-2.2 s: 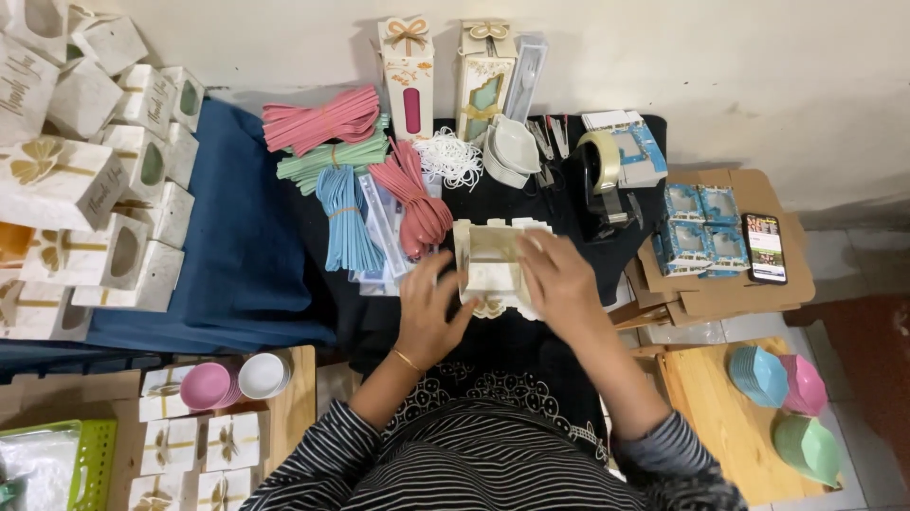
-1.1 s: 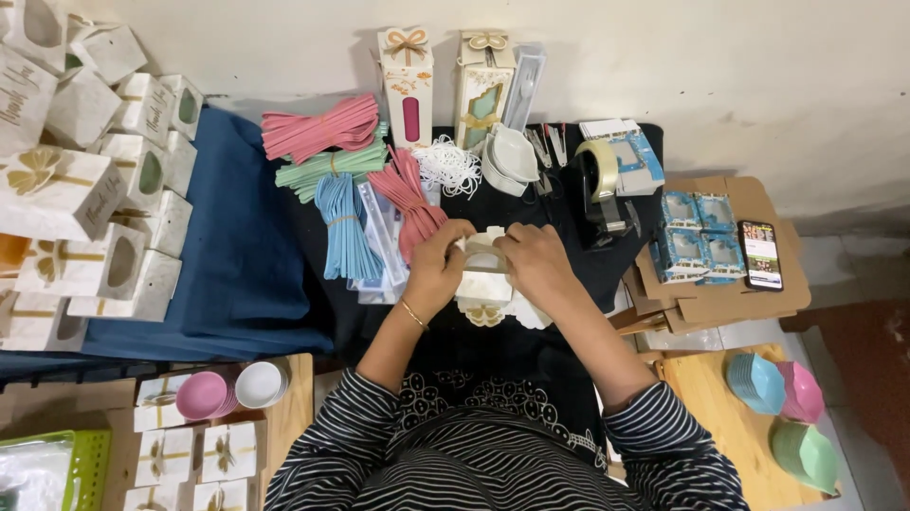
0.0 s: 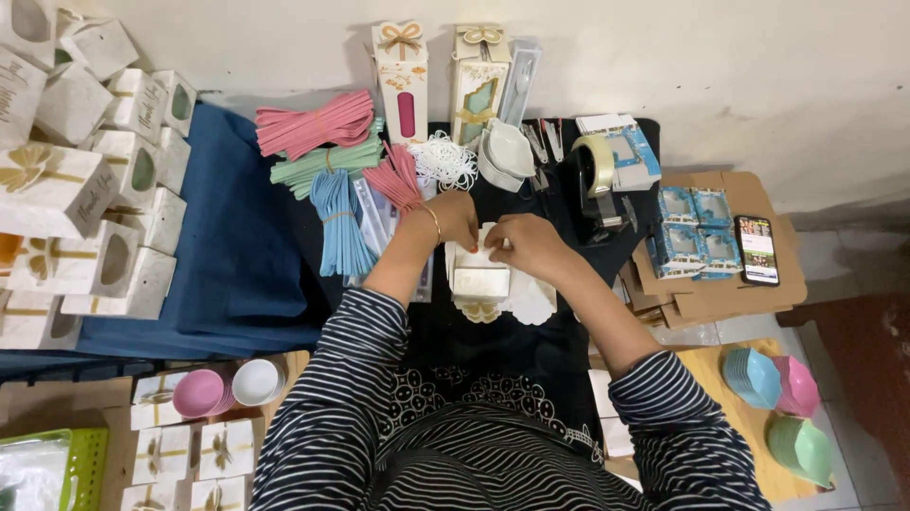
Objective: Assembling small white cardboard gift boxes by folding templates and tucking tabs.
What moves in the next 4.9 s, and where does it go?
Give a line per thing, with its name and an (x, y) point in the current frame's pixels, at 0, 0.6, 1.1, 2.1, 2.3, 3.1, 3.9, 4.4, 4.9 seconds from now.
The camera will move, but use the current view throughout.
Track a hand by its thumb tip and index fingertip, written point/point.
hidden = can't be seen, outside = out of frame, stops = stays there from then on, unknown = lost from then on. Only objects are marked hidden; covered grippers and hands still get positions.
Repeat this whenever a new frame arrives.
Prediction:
left hand: (479, 252)/(474, 235) (474, 251)/(473, 244) (474, 248)/(474, 242) (460, 279)/(465, 226) (461, 275)/(463, 233) (466, 272)/(469, 246) (459, 271)/(459, 244) (471, 270)/(462, 244) (457, 270)/(447, 241)
right hand: (490, 256)/(488, 246) (489, 242)/(488, 244) (487, 241)/(488, 243) (502, 266)/(513, 245) (508, 263)/(509, 247) (491, 282)/(493, 249) (510, 253)/(507, 236) (504, 257)/(497, 239) (501, 260)/(495, 242)

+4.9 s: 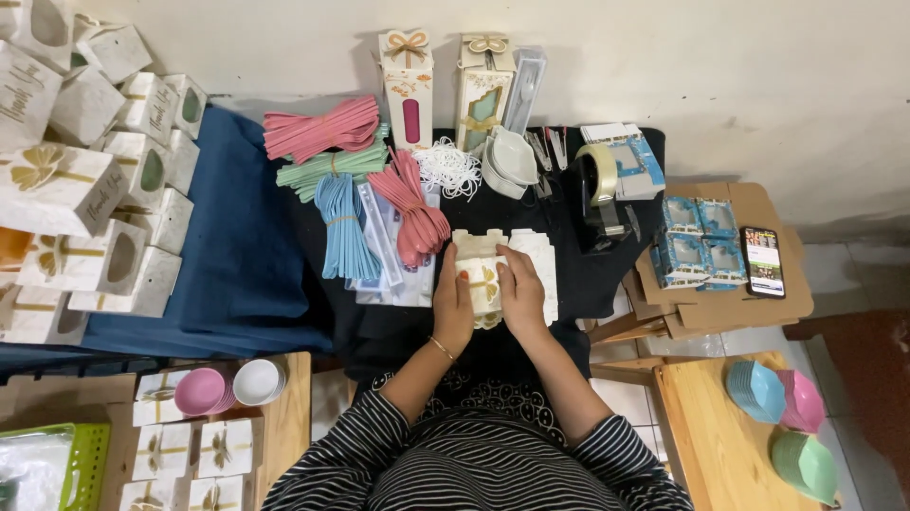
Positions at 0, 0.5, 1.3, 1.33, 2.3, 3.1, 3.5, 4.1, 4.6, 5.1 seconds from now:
white gift box with gold bow: (481, 284) (483, 284) (484, 283) (483, 285) (485, 280) (501, 290) (502, 288) (508, 298) (491, 292) (497, 287)
left hand: (459, 274)/(450, 245) (465, 276)/(440, 243) (467, 284)/(452, 258) (467, 284)/(451, 258) (470, 285)/(464, 260) (488, 300)/(479, 287) (483, 271)/(487, 259) (495, 317)/(496, 286) (487, 290)/(485, 267) (493, 283)/(491, 270)
right hand: (503, 265)/(497, 247) (506, 263)/(500, 249) (510, 268)/(505, 258) (509, 268)/(505, 258) (487, 257)/(477, 246) (528, 268)/(516, 256) (523, 288)/(524, 282) (498, 322)/(527, 281) (520, 293)/(506, 267) (522, 269)/(503, 262)

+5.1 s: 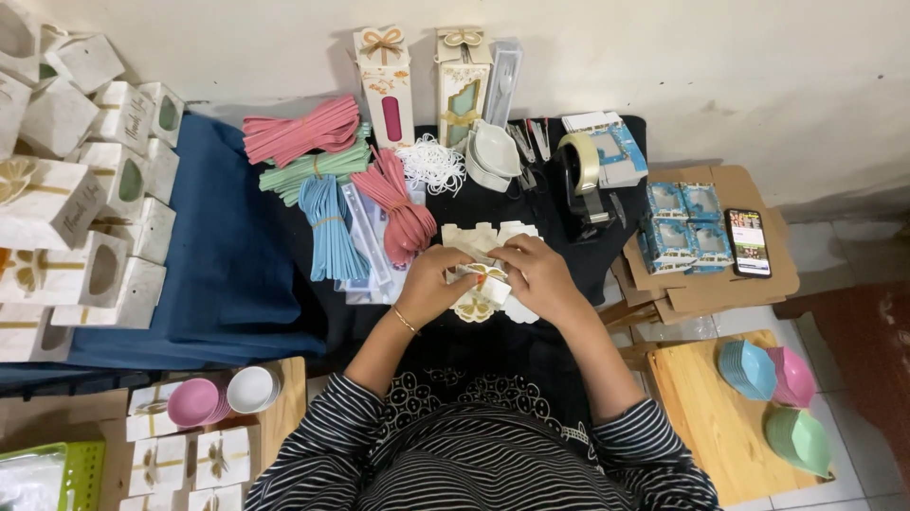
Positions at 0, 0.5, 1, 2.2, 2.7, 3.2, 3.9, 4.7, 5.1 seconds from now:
left hand: (482, 277)/(479, 264) (488, 277)/(484, 268) (492, 271)/(486, 267) (500, 276)/(496, 276) (488, 267)/(487, 268) (485, 264)/(485, 264) (482, 270)/(481, 269) (471, 268)/(472, 269) (469, 260)/(476, 258)
right hand: (510, 262)/(491, 257) (501, 255)/(485, 256) (504, 256)/(494, 250) (500, 260)/(488, 253) (502, 263)/(491, 256) (500, 266)/(493, 260) (501, 278)/(495, 275) (488, 280)/(484, 281) (483, 283)/(485, 284)

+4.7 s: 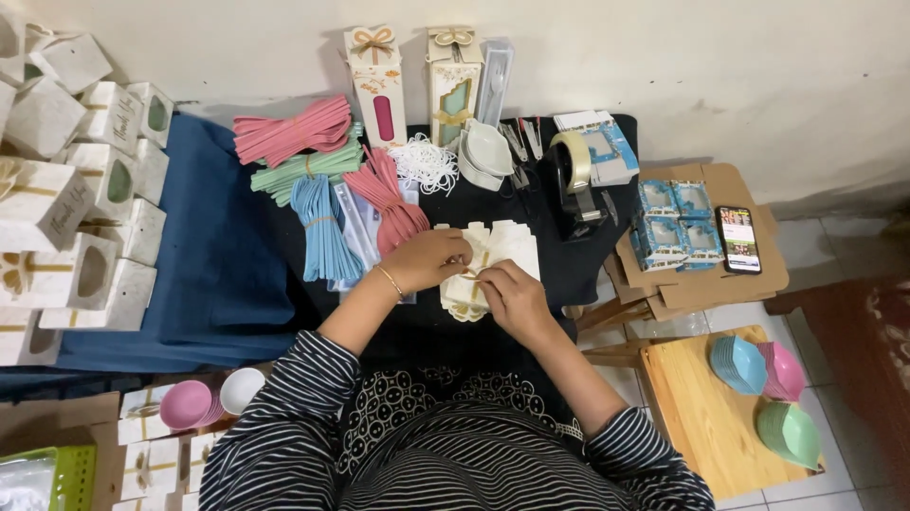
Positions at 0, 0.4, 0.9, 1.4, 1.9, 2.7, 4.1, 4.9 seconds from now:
white gift box with gold bow: (471, 282) (470, 279) (466, 278) (468, 277) (481, 283) (482, 287) (470, 285) (480, 320)
left hand: (464, 267)/(465, 267) (462, 259)/(469, 256) (459, 260)/(468, 252) (459, 258)/(471, 255) (469, 268)/(472, 265) (484, 268)/(489, 270) (452, 290)/(432, 268) (475, 308)/(467, 290)
right hand: (482, 278)/(478, 279) (477, 281)/(479, 282) (471, 268)/(477, 266) (483, 266)/(480, 271) (491, 281)/(498, 276) (496, 281)/(490, 279) (457, 334)/(504, 259) (500, 295)/(482, 284)

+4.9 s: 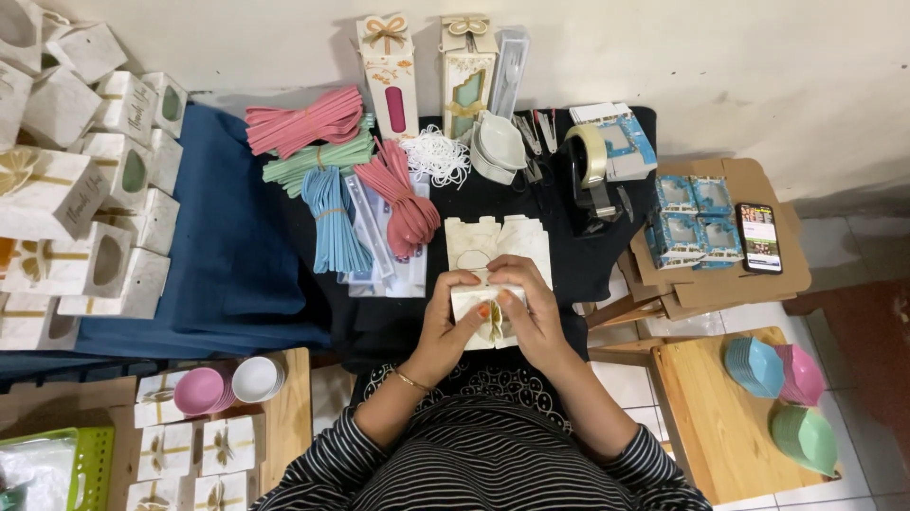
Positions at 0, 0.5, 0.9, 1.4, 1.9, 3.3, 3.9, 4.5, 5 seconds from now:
white gift box with gold bow: (486, 314) (484, 300) (475, 291) (476, 285) (445, 304) (154, 507) (168, 478) stops
left hand: (482, 302)/(474, 283) (468, 279)/(465, 267) (455, 273)/(449, 262) (477, 290)/(450, 262) (449, 317)/(422, 278) (215, 473)/(128, 482) (347, 356)/(331, 327) (473, 299)/(457, 256) (474, 299)/(459, 260)
right hand: (508, 289)/(489, 278) (503, 299)/(501, 247) (486, 302)/(506, 258) (495, 285)/(500, 297) (446, 349)/(473, 263) (458, 326)/(449, 289) (554, 280)/(559, 257) (530, 278)/(545, 253) (528, 281)/(548, 251)

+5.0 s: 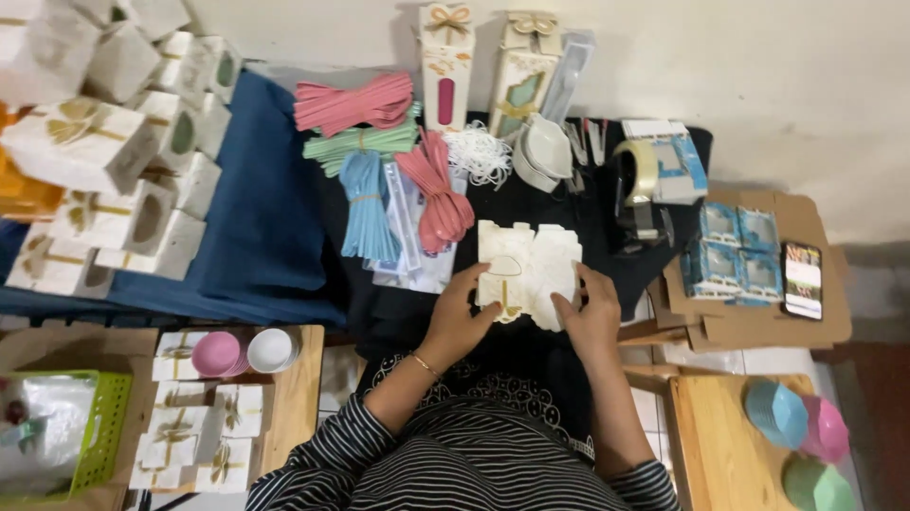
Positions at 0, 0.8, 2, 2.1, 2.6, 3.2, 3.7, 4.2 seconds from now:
flat white cardboard box template: (528, 274) (540, 279) (542, 303) (544, 313) (533, 366) (559, 360) (564, 327) (555, 341)
left hand: (498, 306)/(488, 265) (519, 300)/(495, 229) (516, 264)/(530, 255) (517, 267)/(530, 258) (524, 291)/(526, 304) (539, 330)/(558, 324) (518, 320)/(545, 319) (525, 334)/(535, 333)
right hand: (555, 295)/(580, 268) (588, 286)/(605, 255) (577, 295)/(588, 276) (575, 305)/(581, 285) (608, 316)/(583, 316) (556, 335)/(548, 313) (574, 309)/(572, 301) (562, 303)/(554, 286)

